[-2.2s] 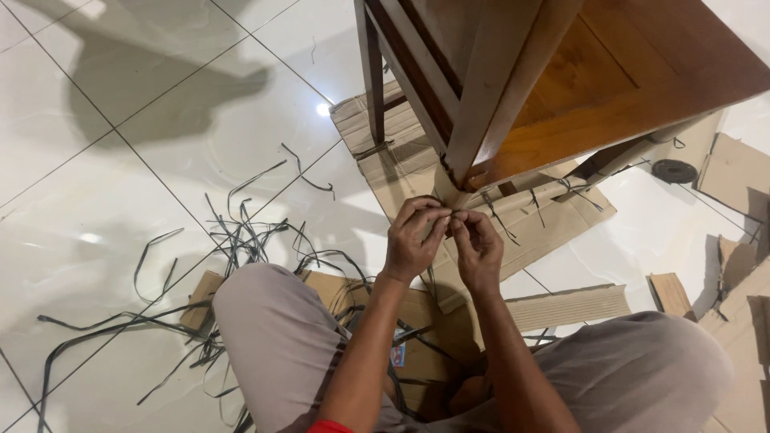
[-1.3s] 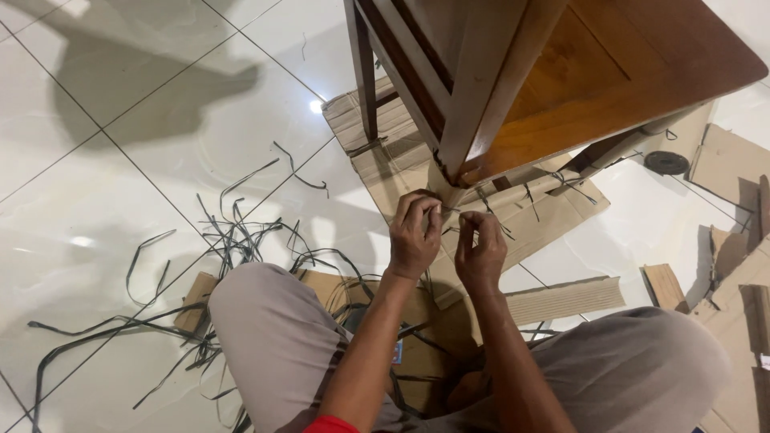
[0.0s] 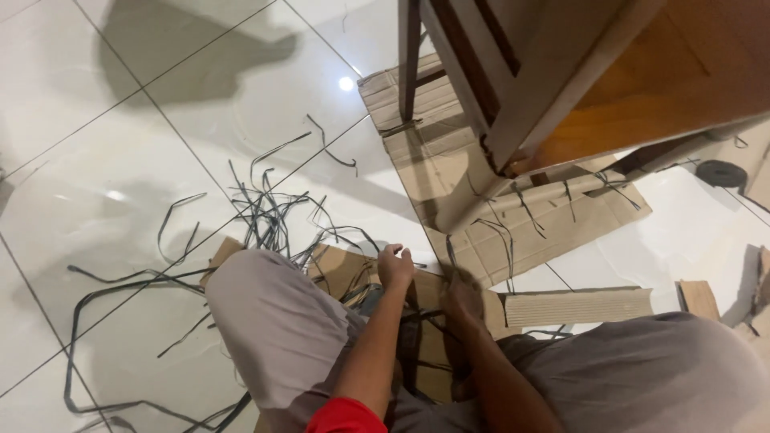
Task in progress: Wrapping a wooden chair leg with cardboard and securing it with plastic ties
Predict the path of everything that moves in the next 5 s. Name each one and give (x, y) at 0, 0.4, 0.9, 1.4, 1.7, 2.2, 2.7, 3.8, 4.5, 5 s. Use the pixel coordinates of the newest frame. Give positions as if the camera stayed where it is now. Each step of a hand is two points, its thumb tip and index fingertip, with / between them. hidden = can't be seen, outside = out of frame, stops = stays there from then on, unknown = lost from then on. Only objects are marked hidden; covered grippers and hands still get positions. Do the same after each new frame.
long black plastic strap: (365, 237) (365, 237) (365, 237) (365, 237) (369, 245) (415, 236) (415, 248) (395, 209) stops
black plastic tie: hidden hidden hidden hidden hidden hidden hidden (270, 232) (366, 198) (375, 235)
left hand: (407, 252)/(403, 248) (358, 248)/(352, 241) (354, 242)/(344, 233) (350, 230)/(338, 218) (345, 232)/(332, 220) (413, 246)/(420, 237) (405, 259)/(412, 258) (285, 235)/(276, 227) (367, 205)/(361, 197) (357, 215)/(348, 212)
right hand: (443, 284)/(451, 274) (429, 308)/(436, 310) (405, 310)/(421, 307) (410, 306)/(414, 305) (416, 296)/(420, 294) (429, 238)/(430, 246) (423, 235)/(426, 245) (399, 258)/(412, 260) (407, 232)/(401, 227) (400, 265)/(400, 262)

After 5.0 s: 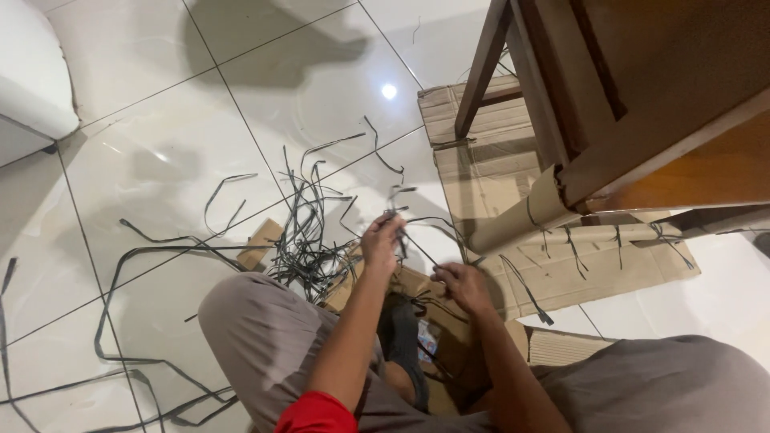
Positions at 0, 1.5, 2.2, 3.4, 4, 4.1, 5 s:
black plastic tie: (413, 241) (493, 262) (520, 233) (515, 249) (512, 249) (514, 249) (513, 257)
left hand: (399, 218)/(389, 214) (494, 258)/(493, 256) (508, 223)/(518, 207) (506, 240)/(501, 242) (517, 249)/(508, 249) stops
right hand: (432, 275)/(432, 272) (503, 274)/(494, 275) (544, 226)/(539, 226) (527, 248)/(528, 248) (513, 264)/(513, 263) (514, 265)/(516, 265) (514, 277)/(517, 268)

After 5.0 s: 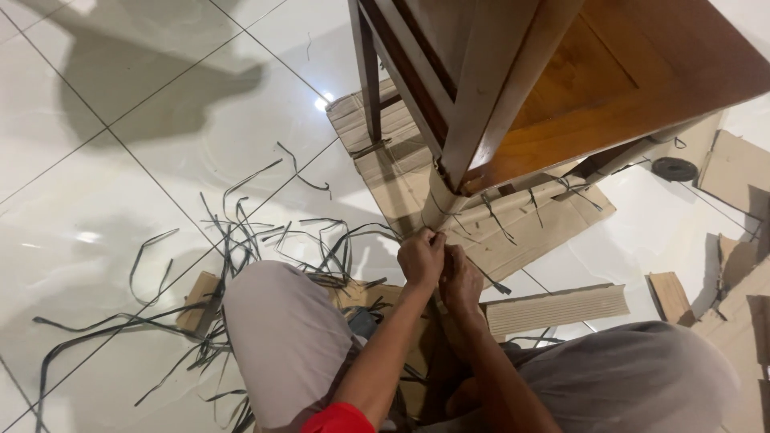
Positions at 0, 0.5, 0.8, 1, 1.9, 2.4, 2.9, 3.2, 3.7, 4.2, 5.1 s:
black plastic tie: (442, 243) (436, 248) (435, 253) (433, 254) (425, 247) (427, 245) (433, 247) (431, 243) stops
left hand: (442, 235)/(436, 240) (434, 245)/(435, 244) (434, 253)/(434, 250) (433, 253)/(434, 250) (413, 253)/(418, 250) (418, 250)/(420, 249) (430, 244)/(428, 244) (429, 242)/(426, 240) (425, 243)/(423, 242) (432, 241)/(429, 243) (431, 237)/(427, 236)
right hand: (447, 262)/(447, 253) (430, 287)/(434, 274) (428, 290)/(432, 284) (428, 283)/(431, 284) (439, 236)/(434, 239) (435, 250)/(434, 244) (439, 268)/(439, 259) (431, 251)/(434, 249) (435, 255)/(431, 239) (439, 250)/(435, 245) (439, 246)/(441, 245)

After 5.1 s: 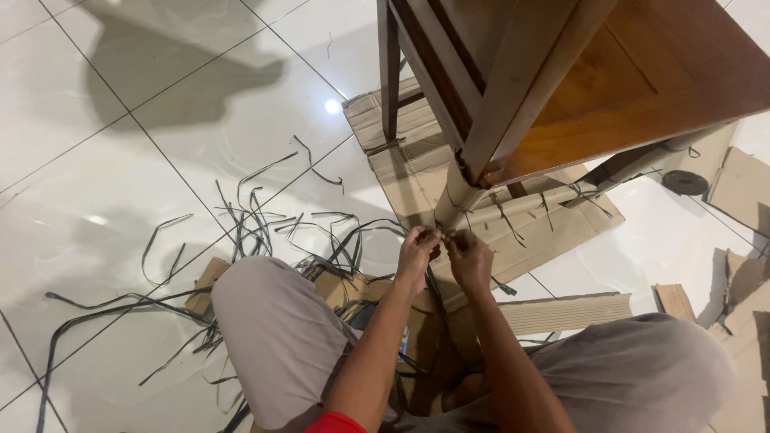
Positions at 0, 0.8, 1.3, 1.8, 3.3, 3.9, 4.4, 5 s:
left hand: (440, 233)/(436, 232) (434, 244)/(438, 240) (429, 245)/(428, 224) (442, 233)/(450, 240) (432, 239)/(440, 236) (440, 225)/(435, 229) stops
right hand: (447, 242)/(449, 241) (448, 245)/(447, 241) (467, 239)/(468, 240) (462, 241)/(454, 239) (444, 241)/(441, 229) (445, 229)/(444, 228) (449, 225)/(452, 227) (443, 232)/(442, 229)

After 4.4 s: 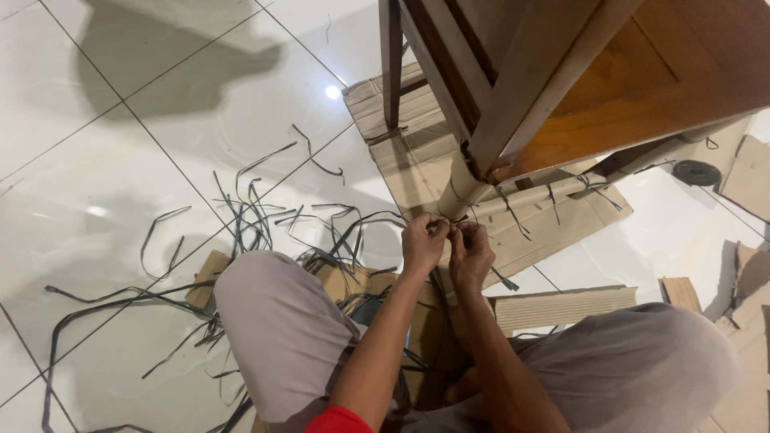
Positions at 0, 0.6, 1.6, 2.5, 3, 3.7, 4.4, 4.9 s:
black plastic tie: hidden hidden hidden hidden hidden (343, 252) (343, 229) (376, 251)
left hand: (446, 222)/(441, 225) (444, 223)/(439, 226) (443, 225)/(446, 222) (438, 221)/(438, 219) (424, 219)/(426, 218) (366, 264)/(355, 254) (351, 236)/(344, 230) (359, 257)/(355, 252)
right hand: (457, 226)/(460, 227) (450, 233)/(450, 230) (452, 229)/(452, 228) (464, 229)/(462, 238) (468, 256)/(459, 267) (411, 267)/(414, 275) (392, 256)/(390, 259) (410, 233)/(405, 234)

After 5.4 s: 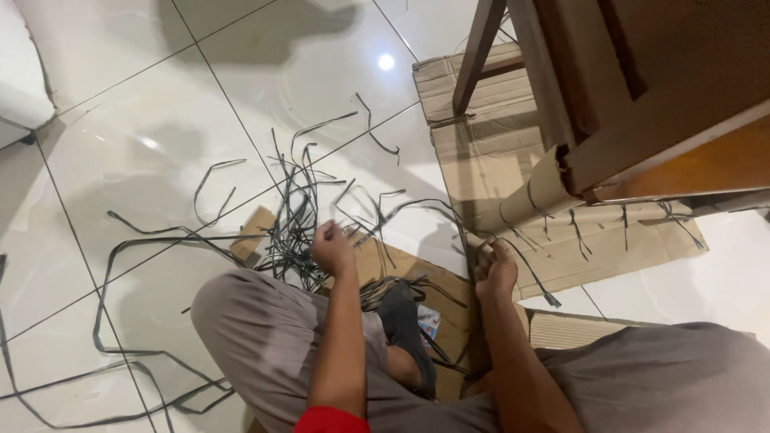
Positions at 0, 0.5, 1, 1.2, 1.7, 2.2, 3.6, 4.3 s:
black plastic tie: (485, 241) (551, 241) (500, 250) (492, 248) (482, 279) (489, 276) (478, 269) (495, 259)
left hand: (340, 226)/(336, 221) (364, 227)/(331, 226) (478, 224)/(483, 216) (478, 219)/(481, 218) (485, 247)/(491, 232) (499, 220)/(499, 218) (486, 264)/(483, 267) (482, 266)/(478, 265)
right hand: (498, 240)/(492, 241) (557, 254)/(554, 243) (519, 256)/(512, 254) (511, 249)/(507, 252) (496, 266)/(494, 270) (507, 263)/(500, 268) (460, 299)/(461, 289) (515, 276)/(512, 268)

